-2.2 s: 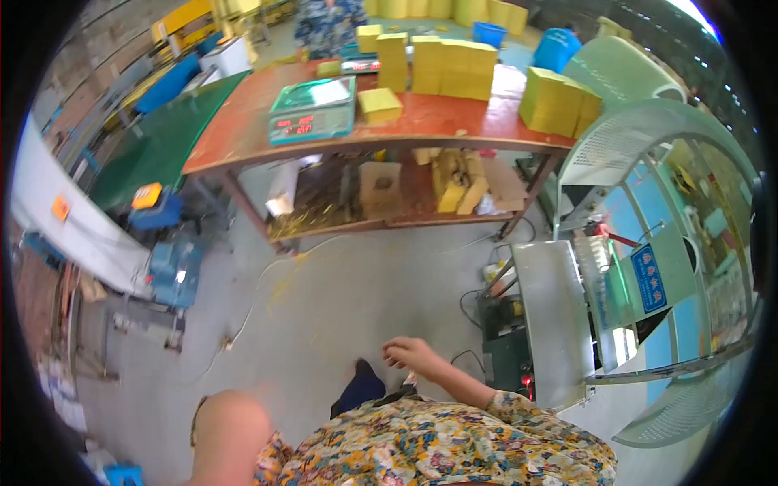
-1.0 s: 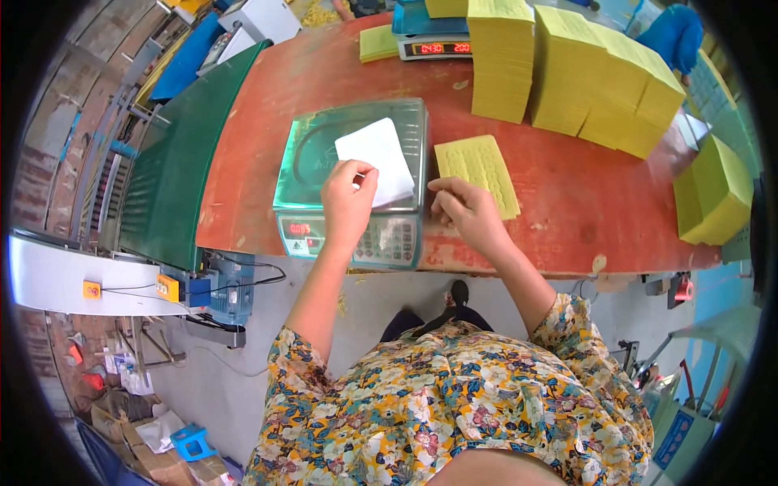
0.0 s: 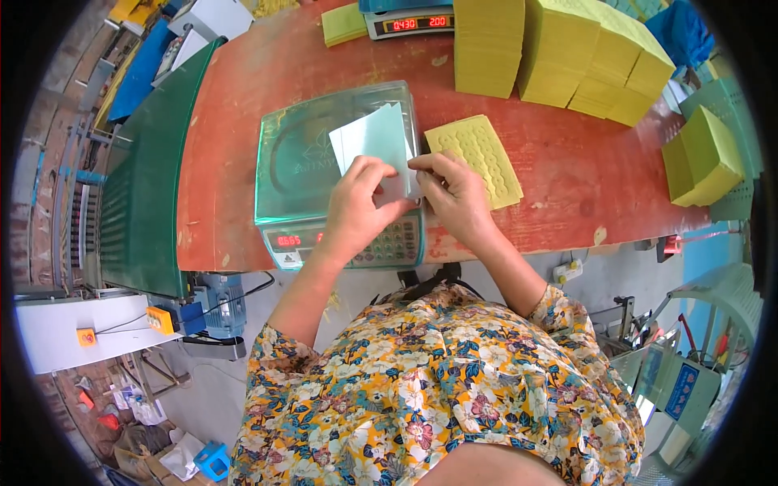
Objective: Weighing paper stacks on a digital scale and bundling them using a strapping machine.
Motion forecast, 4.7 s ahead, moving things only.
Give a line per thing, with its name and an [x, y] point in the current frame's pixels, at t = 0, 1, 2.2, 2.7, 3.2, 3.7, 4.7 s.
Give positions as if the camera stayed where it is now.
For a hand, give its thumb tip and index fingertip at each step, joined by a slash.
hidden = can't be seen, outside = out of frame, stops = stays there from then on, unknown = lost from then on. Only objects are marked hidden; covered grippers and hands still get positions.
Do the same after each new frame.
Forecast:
white paper sheet: [374, 146] [335, 132] [339, 132] [331, 143] [330, 145] [334, 140] [365, 170]
white paper sheet: hidden hidden hidden [354, 143] [350, 133] [357, 138] [437, 118]
pile of white paper sheets: [379, 164] [371, 158] [371, 158] [375, 154] [372, 147] [383, 149] [383, 149]
left hand: [406, 205]/[393, 175] [359, 144]/[365, 154] [370, 144]/[366, 154] [359, 154]/[366, 161] [363, 153]/[370, 161] [364, 151]/[370, 159] [324, 208]/[341, 184]
right hand: [427, 177]/[418, 168] [379, 160]/[376, 151] [385, 150]/[377, 150] [390, 150]/[387, 146] [396, 146]/[392, 129] [383, 159]/[379, 143] [472, 146]/[478, 146]

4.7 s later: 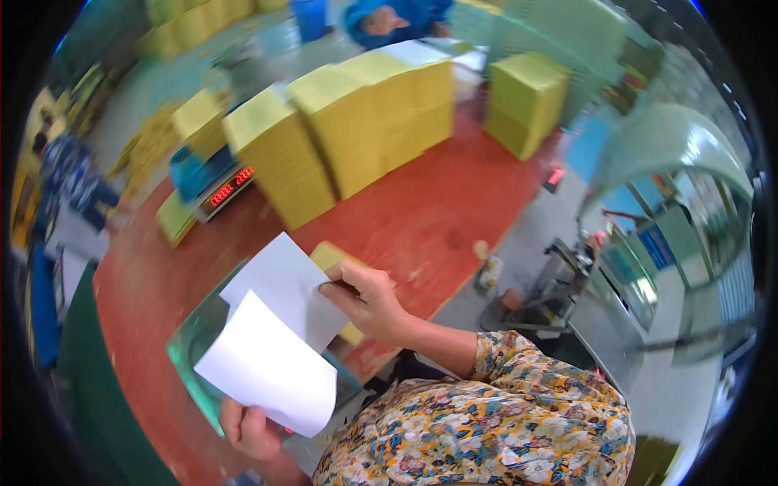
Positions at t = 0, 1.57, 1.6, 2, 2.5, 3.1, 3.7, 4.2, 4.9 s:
thick yellow paper stack: [523, 107] [523, 107] [523, 107] [523, 107] [513, 139] [506, 194] [481, 212] [480, 215] [494, 212]
white paper sheet: [267, 363] [512, 80] [511, 81] [509, 79] [520, 114] [488, 182] hidden hidden hidden
white paper sheet: [289, 287] [477, 223] [477, 224] [543, 176] [524, 184] [549, 218] [534, 197] [525, 205] [540, 197]
left hand: [261, 407]/[259, 384] [504, 78]/[486, 62] [503, 79]/[486, 62] [506, 51]/[495, 43] [527, 97]/[518, 87] [496, 156]/[480, 136] [437, 231]/[420, 214] [434, 210]/[429, 198] [441, 209]/[438, 203]
right hand: [328, 290]/[332, 286] [491, 221]/[487, 219] [491, 221]/[488, 219] [551, 175]/[545, 162] [541, 188]/[534, 183] [552, 221]/[542, 215] [541, 201]/[530, 200] [525, 211]/[516, 201] [545, 189]/[529, 197]

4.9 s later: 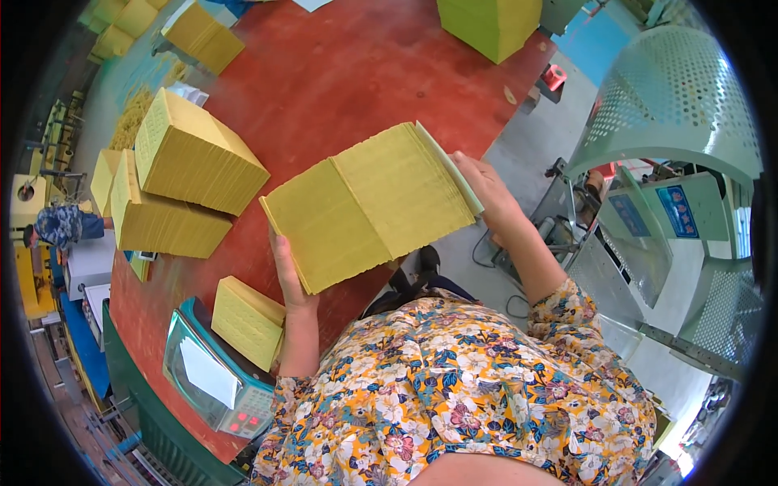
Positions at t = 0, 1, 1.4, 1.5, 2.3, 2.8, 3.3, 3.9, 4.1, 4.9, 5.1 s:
thick yellow paper stack: [368, 207] [361, 207] [353, 203] [354, 202] [429, 226] [541, 292] [581, 267] [582, 272] [579, 271] [578, 278] [581, 280]
left hand: [274, 238]/[290, 212] [281, 229]/[300, 219] [294, 261]/[293, 240] [297, 261]/[292, 240] [358, 258]/[350, 233] [507, 227]/[513, 235] [578, 205]/[552, 224] [569, 209]/[555, 217] [565, 210]/[551, 220] [555, 210]/[555, 222] [561, 213]/[551, 220]
right hand: [453, 157]/[435, 165] [431, 177]/[417, 170] [435, 170]/[427, 152] [433, 167]/[425, 150] [510, 240]/[508, 214] [583, 323]/[575, 307] [604, 300]/[590, 293] [614, 308]/[609, 295] [612, 305]/[606, 292] [611, 313]/[605, 299] [612, 315]/[606, 302]

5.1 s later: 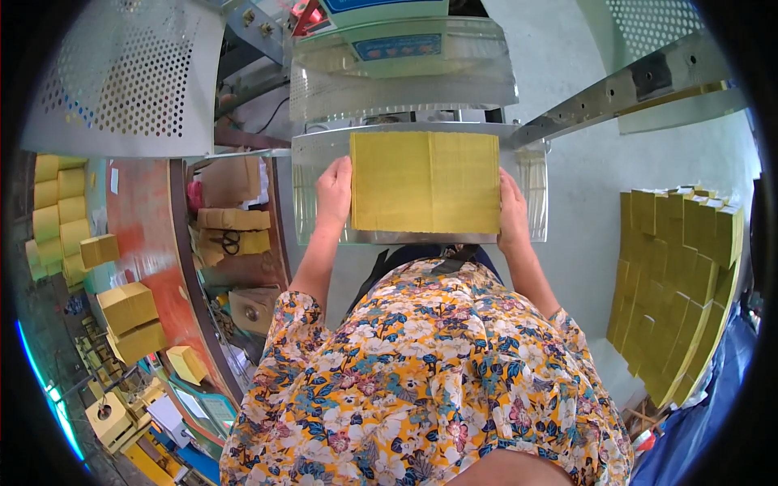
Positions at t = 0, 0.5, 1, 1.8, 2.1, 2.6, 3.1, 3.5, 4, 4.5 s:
thick yellow paper stack: [425, 182] [426, 183] [427, 175] [436, 112] [439, 113] [446, 107] [451, 104] [437, 116] [416, 199] [424, 204]
left hand: [346, 159]/[355, 165] [340, 156]/[349, 156] [355, 160]/[376, 148] [372, 102]/[387, 96] [376, 110]/[384, 100] [392, 97]/[398, 95] [400, 94]/[416, 93] [383, 117]/[395, 109] [362, 217]/[369, 212] [365, 224]/[362, 216]
right hand: [504, 177]/[493, 167] [503, 180]/[492, 170] [502, 175]/[491, 157] [511, 110]/[495, 97] [512, 108]/[496, 94] [512, 105]/[492, 101] [515, 107]/[496, 101] [503, 109]/[486, 103] [477, 190]/[471, 173] [493, 186]/[490, 179]

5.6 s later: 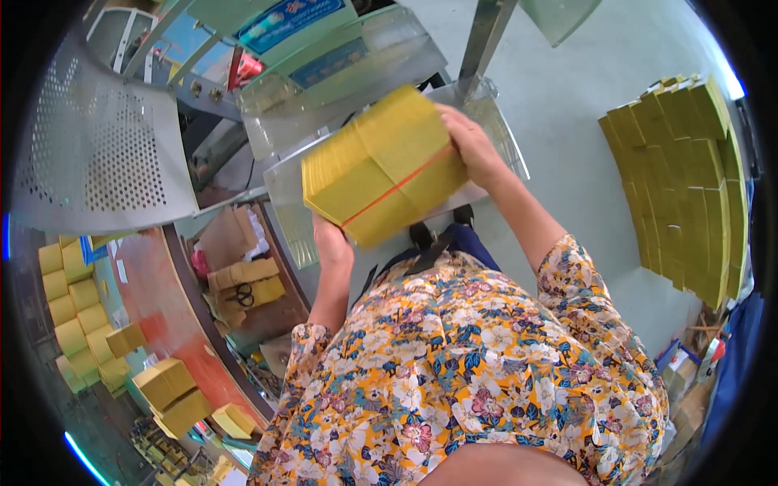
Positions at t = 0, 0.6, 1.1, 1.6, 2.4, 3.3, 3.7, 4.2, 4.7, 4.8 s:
thick yellow paper stack: [384, 166] [380, 178] [360, 182] [475, 192] [682, 228] [726, 160] [716, 154] [723, 156] [723, 154] [730, 155]
left hand: [317, 202]/[335, 187] [385, 201]/[348, 158] [315, 223]/[304, 206] [402, 197]/[411, 179] [695, 208]/[684, 188] [724, 144]/[721, 132] [724, 141]/[728, 126] [715, 146]/[721, 135] [720, 148]/[724, 140] [719, 162]/[726, 147]
right hand: [444, 121]/[427, 115] [387, 164]/[373, 123] [438, 110]/[427, 102] [533, 200]/[517, 184] [685, 262]/[674, 250] [732, 186]/[723, 179] [727, 183]/[720, 178] [727, 177]/[723, 176] [731, 183]/[736, 179] [735, 180]/[741, 173]

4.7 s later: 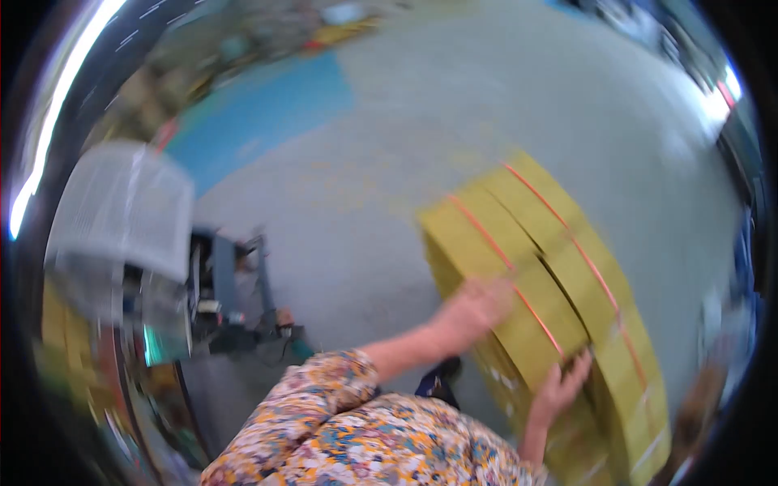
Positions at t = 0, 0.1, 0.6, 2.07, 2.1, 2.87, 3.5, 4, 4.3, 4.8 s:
left hand: [485, 324]/[508, 302] [470, 354]/[492, 321] [260, 430]/[247, 414] [124, 443]/[124, 443] stops
right hand: [556, 368]/[582, 352] [546, 371]/[574, 350] [245, 390]/[235, 378] [132, 429]/[132, 429] [129, 428]/[129, 428] [121, 439]/[121, 440] stops

